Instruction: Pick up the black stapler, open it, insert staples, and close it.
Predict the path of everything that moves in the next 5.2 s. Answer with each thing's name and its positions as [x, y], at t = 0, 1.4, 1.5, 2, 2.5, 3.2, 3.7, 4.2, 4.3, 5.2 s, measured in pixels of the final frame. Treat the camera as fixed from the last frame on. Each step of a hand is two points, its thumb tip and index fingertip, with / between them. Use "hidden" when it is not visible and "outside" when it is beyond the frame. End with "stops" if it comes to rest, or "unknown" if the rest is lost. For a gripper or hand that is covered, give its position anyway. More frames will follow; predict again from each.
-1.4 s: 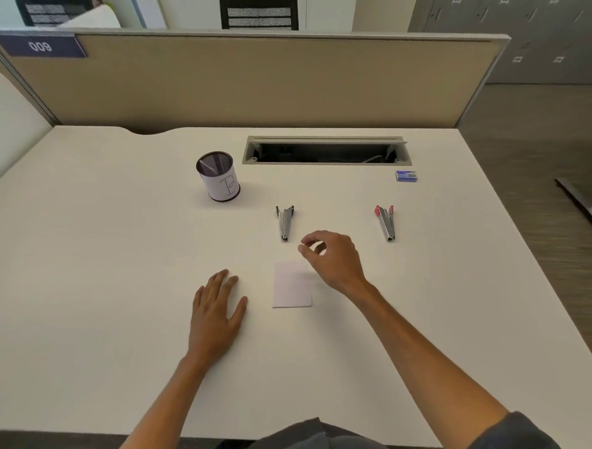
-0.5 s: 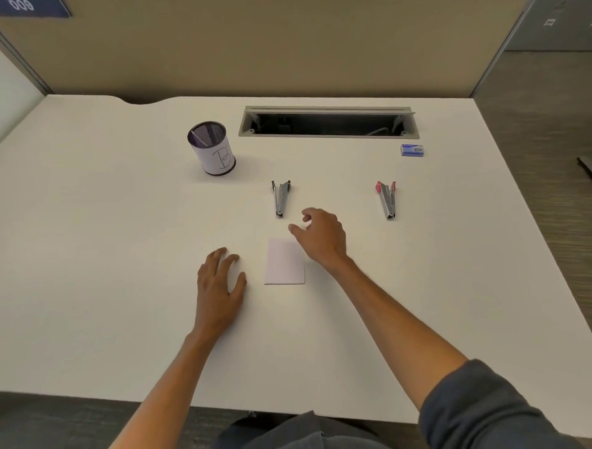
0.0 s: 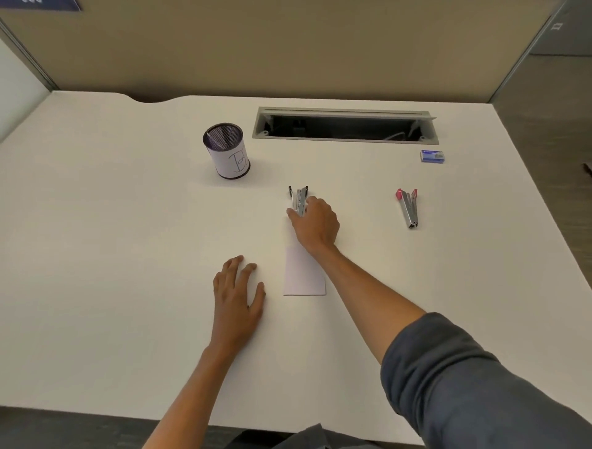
black stapler: [299, 201] [352, 215] [369, 226] [461, 291] [522, 323] [510, 290] [515, 302] [487, 287] [483, 288] [498, 331]
left hand: [260, 285]/[254, 268] [270, 285]/[265, 270] [277, 285]/[273, 271] [411, 269]/[421, 257] [463, 272]/[504, 257] [501, 292]/[500, 240] [515, 315]/[498, 249] [476, 286]/[490, 270] [463, 280]/[480, 273] [471, 295]/[496, 315]
right hand: [290, 208]/[306, 208] [343, 221]/[353, 213] [360, 234]/[370, 221] [452, 285]/[426, 274] [536, 300]/[478, 300] [456, 324]/[491, 269] [485, 321]/[496, 270] [458, 311]/[480, 276] [472, 315]/[487, 279] [489, 290]/[489, 290]

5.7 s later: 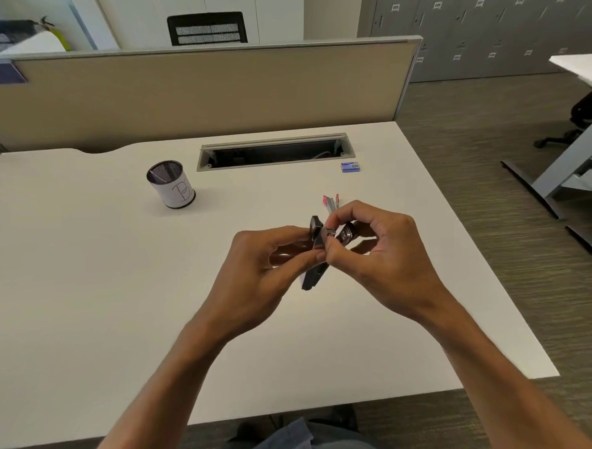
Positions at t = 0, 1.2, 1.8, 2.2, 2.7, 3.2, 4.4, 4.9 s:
black stapler: [323, 253] [309, 263] [302, 295] [306, 310] stops
left hand: [321, 250]/[333, 236] [282, 266]/[282, 251] [271, 303]/[271, 289] [277, 318]/[278, 307] [277, 318]/[278, 310] [280, 322]/[277, 304] [313, 314]/[312, 311] [308, 316]/[313, 314]
right hand: [320, 239]/[325, 233] [355, 253]/[351, 242] [344, 300]/[340, 288] [343, 310]/[340, 303] [339, 315]/[336, 308] [342, 321]/[338, 306] [329, 324]/[323, 310] [312, 321]/[305, 306]

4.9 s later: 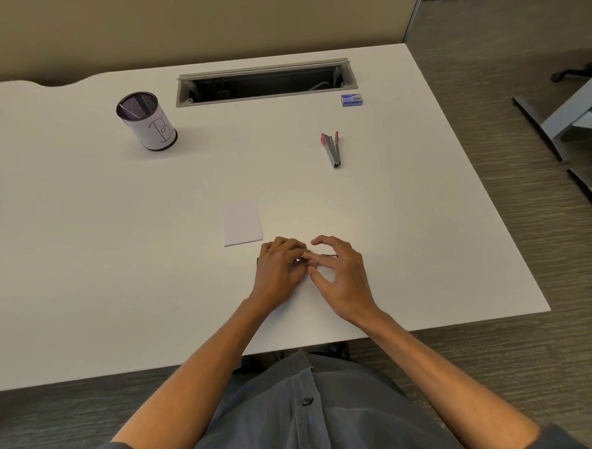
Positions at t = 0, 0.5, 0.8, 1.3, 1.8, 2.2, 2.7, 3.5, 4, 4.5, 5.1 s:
small staple fragment: hidden hidden hidden hidden hidden hidden hidden [291, 211] [207, 153] [139, 90] hidden
left hand: [306, 261]/[310, 259] [312, 258]/[311, 253] [314, 260]/[312, 254] [314, 261]/[312, 255] [314, 260]/[312, 255] [311, 259]/[311, 253] [311, 261]/[312, 255] [271, 247]/[263, 215] [179, 209]/[173, 195] [153, 203]/[149, 192] [153, 197]/[148, 188]
right hand: [310, 266]/[302, 252] [317, 270]/[313, 248] [339, 271]/[338, 254] [335, 273]/[335, 260] [328, 261]/[332, 257] [317, 255]/[328, 258] [319, 255]/[325, 259] [291, 208]/[296, 200] [211, 153]/[211, 151] [141, 92]/[143, 91] [133, 89]/[139, 90]

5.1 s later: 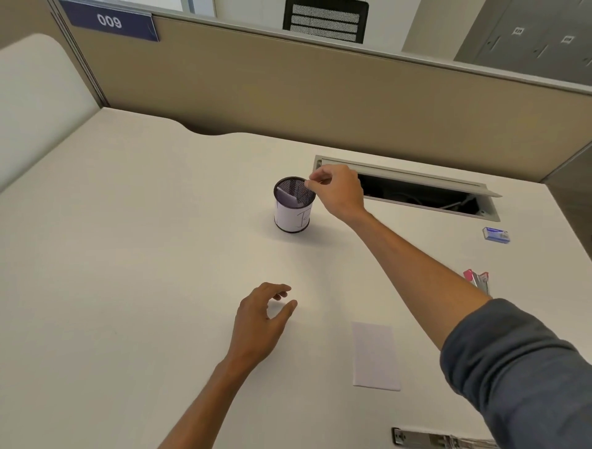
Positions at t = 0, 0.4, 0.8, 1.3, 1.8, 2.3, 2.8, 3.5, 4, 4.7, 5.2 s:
blue staple box: [496, 235] [496, 235] [496, 235] [496, 235] [496, 235] [496, 235] [496, 235] [496, 235] [500, 238] [540, 295] [572, 391]
left hand: [294, 302]/[292, 290] [311, 314]/[310, 300] [357, 352]/[355, 338] [417, 394]/[415, 378] [454, 411]/[453, 394] [459, 374]/[456, 360] [454, 373]/[447, 345] [460, 375]/[448, 345] [459, 374]/[447, 345] [491, 368]/[474, 336] [519, 391]/[522, 371]
right hand: [306, 182]/[310, 183] [352, 199]/[349, 199] [421, 270]/[417, 266] [493, 359]/[490, 354] [531, 405]/[530, 399] [547, 321]/[548, 307] [532, 267]/[538, 252] [501, 250]/[508, 228] [505, 245]/[503, 234] [546, 309]/[547, 287] [582, 413]/[579, 376]

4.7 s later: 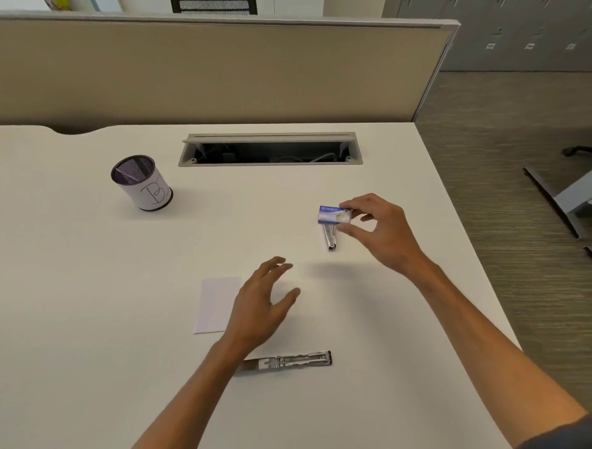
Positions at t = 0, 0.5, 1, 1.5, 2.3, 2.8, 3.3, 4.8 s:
blue staple box: [334, 216] [312, 287] [292, 341] [268, 363] [258, 396] [269, 404] [265, 392] [277, 382]
strip of staples: hidden hidden hidden hidden [301, 386] [303, 409] [319, 395] hidden
left hand: [298, 290]/[293, 266] [288, 300]/[291, 283] [259, 326]/[290, 317] [238, 357]/[268, 339] [240, 379]/[256, 373] [248, 389]/[263, 384] [244, 383]/[261, 373] [253, 378]/[271, 363]
right hand: [340, 227]/[340, 207] [320, 303]/[321, 273] [301, 366]/[302, 322] [277, 387]/[289, 340] [321, 393]/[304, 374] [306, 427]/[300, 401] [336, 402]/[331, 389] [331, 380]/[314, 374]

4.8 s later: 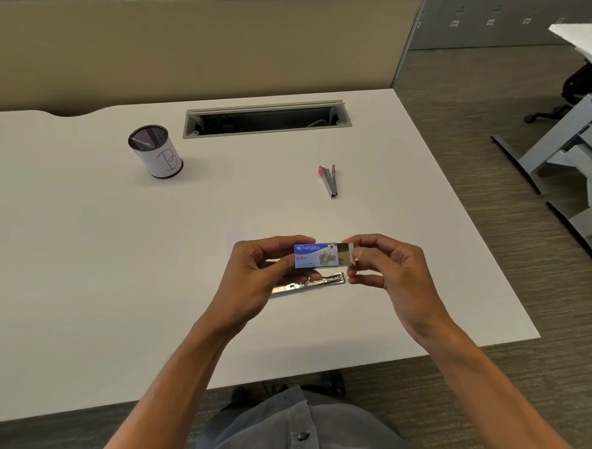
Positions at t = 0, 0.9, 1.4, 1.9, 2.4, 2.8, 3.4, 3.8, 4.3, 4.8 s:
blue staple box: [317, 256] [320, 253] [325, 236] [335, 182] [343, 154] [349, 131] [347, 134] [345, 134] [344, 131] [348, 127]
strip of staples: hidden hidden hidden hidden [377, 157] [375, 131] hidden hidden hidden [350, 170]
left hand: [300, 254]/[312, 241] [310, 269]/[320, 238] [315, 248]/[322, 227] [326, 193]/[333, 177] [334, 164]/[340, 153] [329, 164]/[321, 144] [310, 173]/[309, 159] [301, 174]/[304, 161] [298, 174]/[303, 163] [305, 185]/[309, 176]
right hand: [356, 251]/[344, 247] [348, 253]/[341, 243] [347, 254]/[338, 251] [344, 189]/[344, 179] [346, 163]/[346, 148] [353, 138]/[353, 126] [350, 136]/[351, 129] [349, 136]/[349, 129] [351, 128]/[352, 127] [352, 171]/[339, 160]

